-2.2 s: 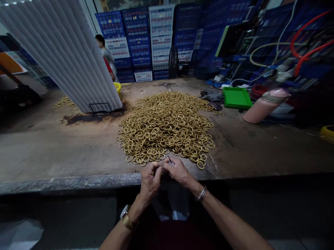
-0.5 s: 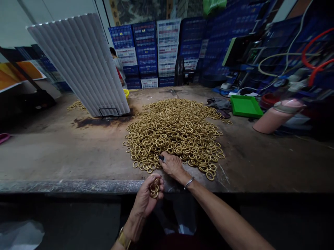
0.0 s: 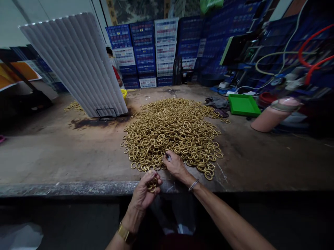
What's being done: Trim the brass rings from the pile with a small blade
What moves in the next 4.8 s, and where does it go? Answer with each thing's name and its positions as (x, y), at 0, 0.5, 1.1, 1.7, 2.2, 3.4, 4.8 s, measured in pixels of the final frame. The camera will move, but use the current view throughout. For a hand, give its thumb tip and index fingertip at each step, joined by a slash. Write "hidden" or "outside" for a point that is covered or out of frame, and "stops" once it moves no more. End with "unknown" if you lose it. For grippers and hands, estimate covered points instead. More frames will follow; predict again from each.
small dark blade: (168, 157) (175, 164) (172, 167) (167, 178) (170, 163) (176, 166) (169, 178)
bunch of brass rings: (152, 185) hidden hidden hidden (158, 190) hidden hidden
brass ring: (163, 166) (167, 174) (165, 176) (164, 177) hidden hidden hidden
left hand: (154, 174)/(154, 174) (166, 175)/(164, 170) (163, 173)/(164, 177) (164, 173)/(163, 179) (160, 176)/(163, 182) (167, 177)/(168, 170) (165, 174)/(164, 179)
right hand: (164, 158)/(165, 159) (168, 170)/(169, 169) (166, 169)/(168, 174) (169, 180)/(165, 179) (169, 165)/(168, 162) (168, 172)/(169, 171) (170, 181)/(167, 183)

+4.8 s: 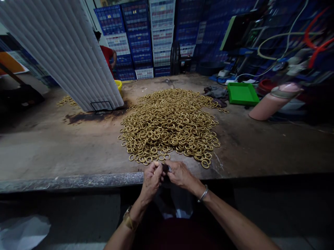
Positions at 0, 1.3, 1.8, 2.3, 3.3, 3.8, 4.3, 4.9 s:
small dark blade: (166, 168) (158, 150) (170, 156) (170, 159) (166, 164) (166, 149) (171, 152) (175, 157)
bunch of brass rings: hidden (150, 178) hidden hidden hidden (152, 183) (153, 178) (157, 171)
brass ring: hidden hidden hidden hidden hidden hidden (167, 158) (165, 166)
left hand: (162, 165)/(162, 170) (152, 165)/(152, 171) (160, 167)/(163, 162) (163, 167)/(165, 170) (162, 170)/(162, 176) (154, 168)/(155, 173) (156, 166)/(156, 167) (165, 167)/(167, 168)
right hand: (168, 171)/(165, 172) (157, 152)/(157, 150) (162, 164)/(165, 163) (162, 162)/(165, 165) (169, 169)/(165, 169) (165, 150)/(168, 148) (168, 153)/(167, 154) (165, 161)/(169, 166)

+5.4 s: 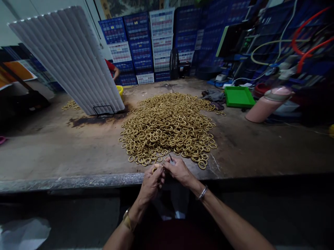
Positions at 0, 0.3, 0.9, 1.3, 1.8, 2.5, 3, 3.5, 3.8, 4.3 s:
small dark blade: (171, 159) (170, 164) (168, 161) (168, 156) (174, 157) (173, 165) (173, 164) (173, 166) stops
bunch of brass rings: (155, 170) (155, 169) (156, 175) (156, 180) (156, 175) (157, 170) (163, 180) (163, 177) (163, 178) (159, 180)
brass ring: hidden hidden hidden hidden (168, 161) (167, 167) (167, 170) stops
right hand: (163, 162)/(165, 166) (167, 165)/(166, 168) (171, 165)/(168, 163) (167, 160)/(167, 155) (170, 159)/(170, 159) (166, 165)/(167, 167) (168, 164)/(168, 167) (166, 167)/(163, 167) (165, 167)/(166, 170) (167, 167)/(167, 171)

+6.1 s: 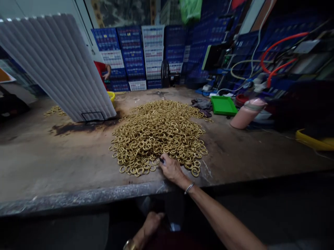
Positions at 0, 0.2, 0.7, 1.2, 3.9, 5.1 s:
small dark blade: (162, 160) (169, 170) (169, 177) (168, 172) (169, 167) (167, 168)
brass ring: hidden (162, 172) (160, 184) (159, 180) hidden (158, 177)
right hand: (161, 163)/(161, 160) (165, 170)/(164, 169) (162, 178)/(163, 180) (162, 175)/(162, 178) (160, 179)/(163, 179) (162, 172)/(162, 176)

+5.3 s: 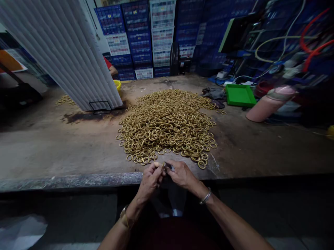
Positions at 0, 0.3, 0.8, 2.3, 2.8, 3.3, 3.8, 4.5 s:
small dark blade: (169, 167) (166, 170) (165, 154) (170, 158) (171, 162) (164, 168) (171, 141) (170, 155)
brass ring: (164, 167) (163, 169) (156, 183) hidden hidden hidden (154, 180) hidden
left hand: (163, 166)/(163, 171) (164, 166)/(163, 172) (160, 170)/(162, 174) (161, 166)/(162, 170) (160, 166)/(160, 172) (160, 166)/(161, 171) (155, 165)/(157, 169) (157, 163)/(156, 162)
right hand: (168, 168)/(167, 171) (169, 172)/(166, 172) (165, 157)/(165, 154) (163, 162)/(165, 164) (166, 162)/(165, 165) (168, 170)/(165, 168) (173, 144)/(172, 141) (164, 155)/(164, 159)

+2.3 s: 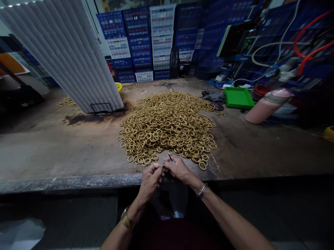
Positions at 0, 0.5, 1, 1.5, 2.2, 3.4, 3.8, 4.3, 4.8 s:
small dark blade: (171, 159) (172, 163) (165, 169) (172, 143) (171, 156) (169, 159) (168, 161) (166, 165) (162, 167)
brass ring: hidden hidden hidden hidden (164, 160) (161, 167) (160, 165) (161, 165) (159, 168)
left hand: (162, 167)/(163, 171) (162, 167)/(162, 173) (162, 167)/(162, 172) (156, 166)/(159, 170) (158, 164)/(158, 163) (160, 164)/(161, 166) (160, 165)/(160, 169) (159, 165)/(159, 167) (157, 166)/(157, 170)
right hand: (164, 163)/(166, 165) (167, 163)/(166, 166) (169, 171)/(166, 169) (174, 146)/(173, 143) (165, 157)/(165, 160) (161, 161)/(163, 166) (160, 163)/(161, 166) (164, 167)/(163, 170) (167, 168)/(164, 167)

